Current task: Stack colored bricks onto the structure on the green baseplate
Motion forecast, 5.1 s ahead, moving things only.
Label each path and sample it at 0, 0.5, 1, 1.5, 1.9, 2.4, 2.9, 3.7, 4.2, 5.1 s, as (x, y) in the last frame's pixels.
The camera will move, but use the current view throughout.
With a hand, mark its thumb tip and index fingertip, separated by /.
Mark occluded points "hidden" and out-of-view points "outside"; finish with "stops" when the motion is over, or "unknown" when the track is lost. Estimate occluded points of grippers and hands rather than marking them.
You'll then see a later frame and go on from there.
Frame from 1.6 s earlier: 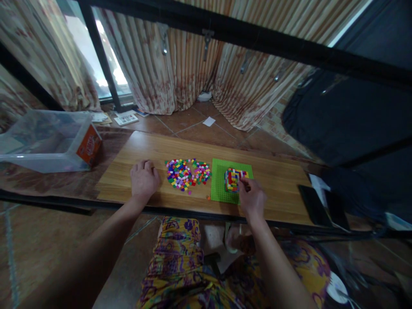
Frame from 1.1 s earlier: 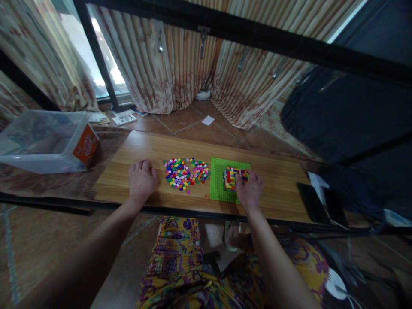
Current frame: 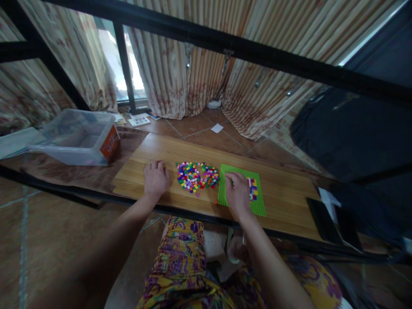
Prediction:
right hand: (228, 178)/(223, 177) (205, 171)/(203, 171) (202, 172)/(201, 173) (204, 172)/(202, 172) (220, 187)/(216, 186) (250, 189)/(246, 189) (245, 187)/(242, 187) (244, 185)/(241, 187) (244, 185)/(243, 184) (218, 205)/(212, 199)

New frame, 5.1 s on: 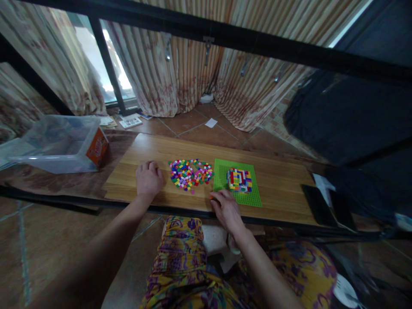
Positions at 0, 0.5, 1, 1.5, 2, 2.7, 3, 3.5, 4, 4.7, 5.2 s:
small orange brick: (210, 198) (216, 198) (246, 191) (243, 186) (243, 184) (242, 186) (243, 186) hidden hidden hidden hidden
small pink brick: (193, 192) (193, 192) (193, 192) (193, 192) (193, 192) (193, 192) (193, 192) (193, 192) (193, 192) (241, 187) (240, 185)
right hand: (213, 200)/(207, 195) (218, 198)/(214, 199) (248, 193)/(246, 191) (245, 186)/(245, 185) (246, 185)/(245, 185) (245, 184)/(245, 185) (247, 187)/(249, 187) (197, 195)/(195, 194) (194, 193)/(189, 194) (242, 189)/(240, 188) (244, 185)/(243, 185)

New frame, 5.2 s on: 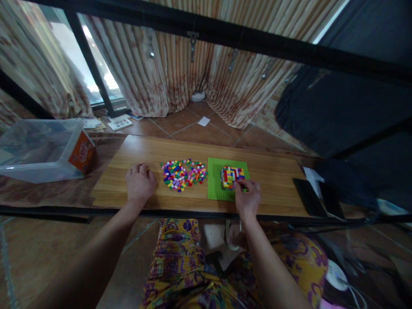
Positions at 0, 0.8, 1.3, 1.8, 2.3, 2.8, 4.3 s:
right hand: (237, 183)/(237, 182) (238, 182)/(237, 183) (244, 183)/(243, 182) (239, 178)/(240, 177) (249, 183)/(246, 183) (209, 189)/(206, 187) (238, 186)/(236, 183)

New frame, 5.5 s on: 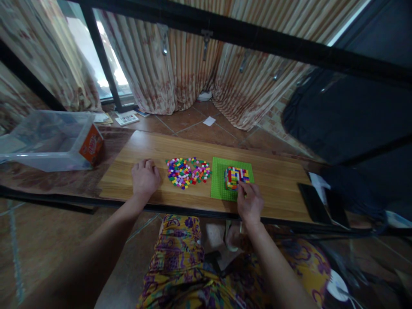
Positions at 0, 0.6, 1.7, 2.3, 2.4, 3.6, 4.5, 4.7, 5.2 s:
left hand: (155, 168)/(155, 165) (155, 168)/(155, 165) (203, 182)/(207, 181) (231, 182)/(233, 182) (235, 183)/(237, 183) (237, 185)/(239, 184) (186, 186)/(188, 180) (195, 185)/(199, 180) (202, 183)/(204, 182)
right hand: (240, 185)/(237, 183) (243, 187)/(238, 182) (273, 187)/(276, 184) stops

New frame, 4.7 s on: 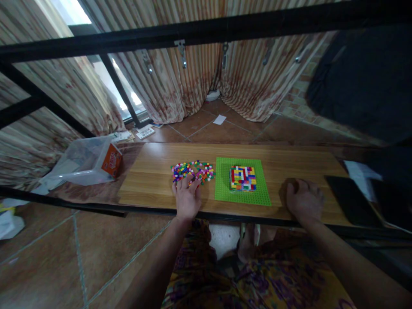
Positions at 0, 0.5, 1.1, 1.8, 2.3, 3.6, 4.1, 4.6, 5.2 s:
left hand: (198, 188)/(201, 183) (204, 185)/(207, 184) (239, 180)/(241, 180) (237, 180)/(239, 182) (239, 180)/(239, 181) (201, 176)/(200, 177) (223, 185)/(226, 184) (235, 183)/(237, 183) (236, 181)/(238, 181)

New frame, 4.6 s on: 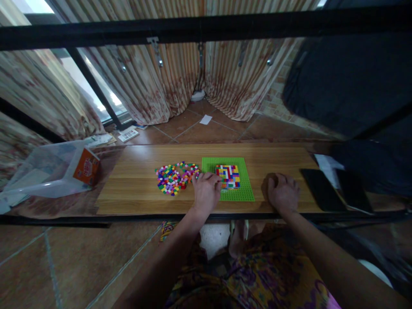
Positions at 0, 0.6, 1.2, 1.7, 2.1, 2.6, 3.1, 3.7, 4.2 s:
left hand: (220, 183)/(222, 183) (221, 181)/(223, 180) (220, 180)/(222, 179) (219, 181)/(221, 180) (219, 181)/(220, 180) (217, 180)/(219, 181) (218, 179)/(217, 179) (219, 181)/(220, 180) (228, 193)/(213, 175)

